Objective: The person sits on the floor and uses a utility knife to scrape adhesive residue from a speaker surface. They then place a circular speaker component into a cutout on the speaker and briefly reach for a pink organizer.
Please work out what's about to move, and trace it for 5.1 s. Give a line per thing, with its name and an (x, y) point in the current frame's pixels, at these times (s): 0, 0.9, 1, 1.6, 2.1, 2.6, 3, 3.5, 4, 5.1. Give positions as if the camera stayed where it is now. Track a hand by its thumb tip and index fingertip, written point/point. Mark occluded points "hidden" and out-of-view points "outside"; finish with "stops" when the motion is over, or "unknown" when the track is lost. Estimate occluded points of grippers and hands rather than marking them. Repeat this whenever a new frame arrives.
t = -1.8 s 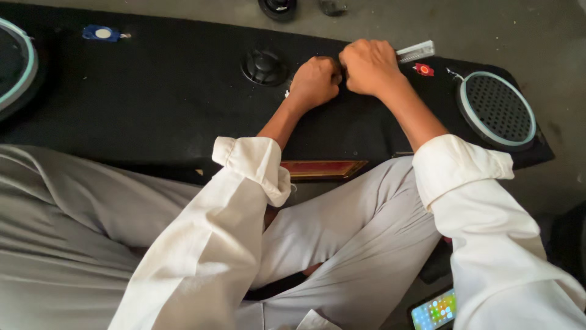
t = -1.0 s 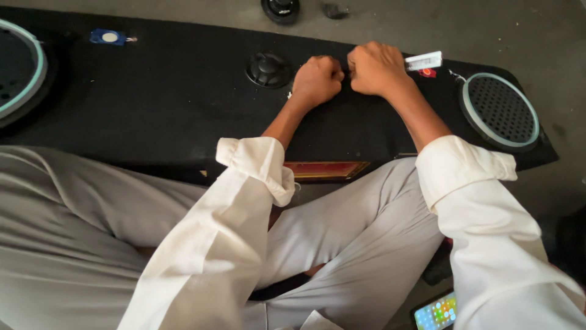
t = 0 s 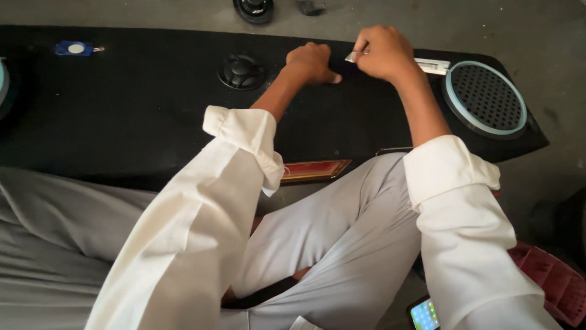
silver utility knife: (424, 65) (404, 52) (402, 47) (395, 49) (399, 56) (398, 54) (396, 56) (401, 64) (397, 57) (449, 57)
left hand: (338, 79)/(323, 57) (327, 65)/(323, 63) (326, 65)/(323, 64) (328, 68)/(326, 65) (327, 69)/(325, 66) (328, 69)/(325, 65) (328, 71)/(326, 67) (327, 71)/(324, 66) (328, 72)/(325, 69) (339, 65)/(327, 55)
right hand: (357, 56)/(358, 53) (344, 63)/(341, 59) (345, 63)/(341, 58) (337, 66)/(338, 60) (342, 70)/(340, 65) (342, 73)/(342, 65) (341, 71)/(340, 63) (342, 74)/(342, 67) (339, 77)/(339, 66) (382, 38)/(381, 38)

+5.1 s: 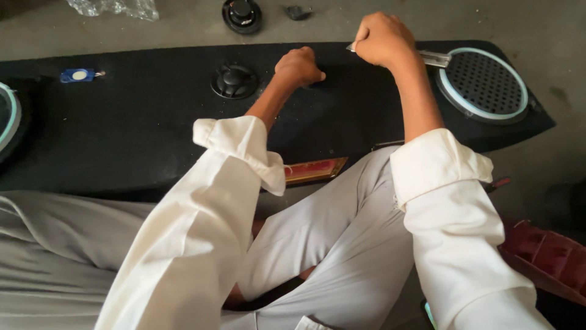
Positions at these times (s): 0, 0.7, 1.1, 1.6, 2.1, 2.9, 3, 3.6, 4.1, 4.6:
silver utility knife: (428, 58) (396, 57) (392, 55) (390, 52) (409, 77) (393, 74) (396, 71) (391, 71) (382, 68) (387, 68)
left hand: (322, 76)/(310, 67) (318, 78)/(314, 76) stops
right hand: (359, 46)/(358, 46) (331, 66)/(331, 62) (328, 66)/(328, 62) (340, 74)/(335, 74) (337, 71)/(340, 71) (334, 73)/(334, 70) (338, 74)/(335, 74) (332, 71)/(328, 69) (331, 76)/(329, 72) (331, 76)/(330, 71)

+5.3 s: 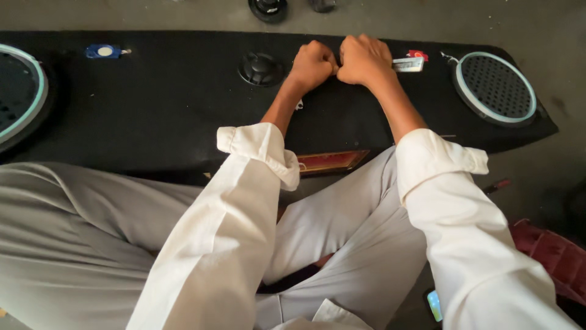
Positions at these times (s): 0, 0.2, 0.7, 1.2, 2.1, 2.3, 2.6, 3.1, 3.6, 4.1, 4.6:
silver utility knife: (402, 65) (409, 69) (451, 88) (453, 88) (452, 87) (456, 86) (453, 91) (407, 86) (401, 85) (425, 80) (414, 83)
left hand: (331, 67)/(334, 65) (332, 68)/(331, 66) (333, 61)/(341, 62) (349, 84)/(343, 64) (343, 82)/(332, 78) (328, 86)/(320, 86) (334, 56)/(325, 43) (346, 80)/(333, 73) (339, 77)/(338, 74) (344, 72)/(343, 67) (338, 71)/(339, 68)
right hand: (346, 74)/(350, 67) (351, 72)/(349, 65) (392, 46)/(390, 48) (394, 33)/(395, 39) (396, 48)/(386, 50) (398, 47)/(390, 49) (392, 55)/(385, 59) (388, 61)/(390, 67) (378, 67)/(372, 69) (358, 68)/(365, 69) (356, 70)/(360, 65)

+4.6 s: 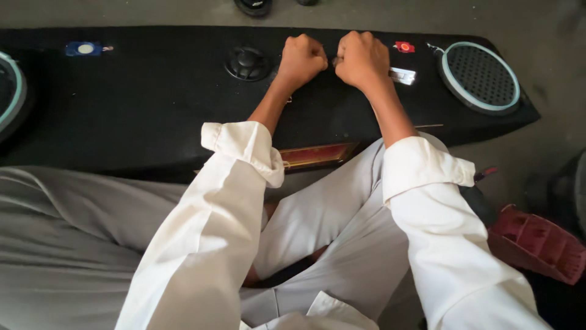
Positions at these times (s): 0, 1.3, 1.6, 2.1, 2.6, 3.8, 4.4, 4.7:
silver utility knife: (398, 75) (392, 74) (387, 70) (387, 75) (389, 80) (428, 96) (424, 90) (418, 84)
left hand: (323, 62)/(324, 59) (324, 56)/(323, 55) (321, 53)/(323, 52) (323, 55)/(324, 55) (320, 55)/(322, 52) (341, 82)/(335, 70) (333, 71)/(328, 69) (332, 63)/(327, 69)
right hand: (341, 61)/(345, 56) (336, 72)/(341, 58) (334, 74)/(340, 61) (335, 73)/(339, 60) (334, 78)/(338, 63) (374, 49)/(376, 54) (367, 56)/(367, 61) (365, 62)/(360, 65)

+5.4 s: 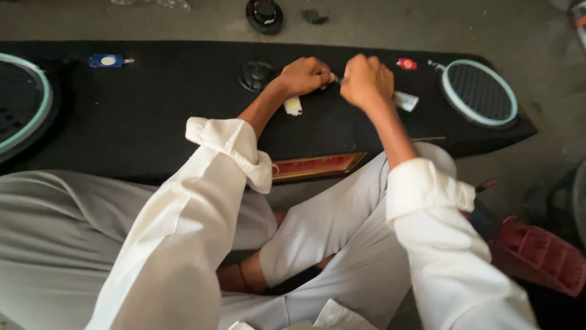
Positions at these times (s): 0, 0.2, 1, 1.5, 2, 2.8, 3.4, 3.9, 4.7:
silver utility knife: (402, 100) (398, 98) (399, 110) (394, 119) (393, 116) (385, 69) (381, 68) (407, 117) (402, 121)
left hand: (332, 77)/(325, 86) (330, 81)/(324, 89) (330, 75)/(324, 83) (331, 75)/(330, 80) (332, 72)/(329, 78) (343, 105)/(336, 91) (330, 87)/(325, 82) (338, 87)/(331, 86) (331, 90)/(332, 81)
right hand: (349, 81)/(348, 78) (348, 84)/(347, 80) (347, 86)/(348, 79) (345, 88)/(347, 79) (342, 89)/(348, 78) (393, 65)/(391, 71) (386, 66)/(383, 73) (355, 93)/(357, 97) (348, 94)/(355, 98)

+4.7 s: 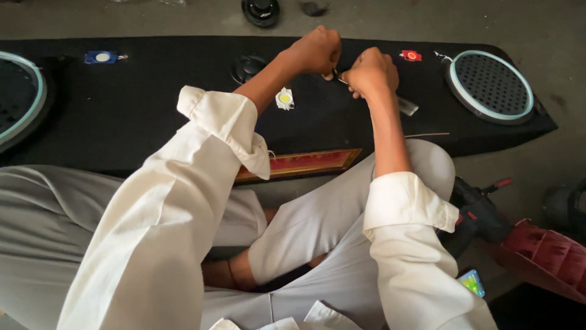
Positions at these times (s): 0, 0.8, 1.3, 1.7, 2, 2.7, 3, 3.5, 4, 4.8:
silver utility knife: (405, 105) (400, 115) (340, 67) (361, 102) (354, 101) (347, 100) (341, 104) (336, 105) (339, 110) (352, 109)
left hand: (329, 74)/(330, 64) (333, 70)/(328, 61) (332, 62)/(329, 59) (330, 61)/(325, 58) (330, 62)/(325, 58) (328, 59)/(326, 56) (328, 52)/(325, 52) (327, 53)/(324, 53) (326, 54)/(322, 53) (328, 59)/(325, 57)
right hand: (345, 78)/(353, 82) (350, 78)/(348, 83) (344, 67)/(349, 77) (342, 70)/(349, 76) (340, 69)/(347, 76) (337, 65)/(343, 76) (339, 69)/(342, 80) (340, 69)/(341, 81) (339, 66)/(341, 77) (351, 77)/(348, 79)

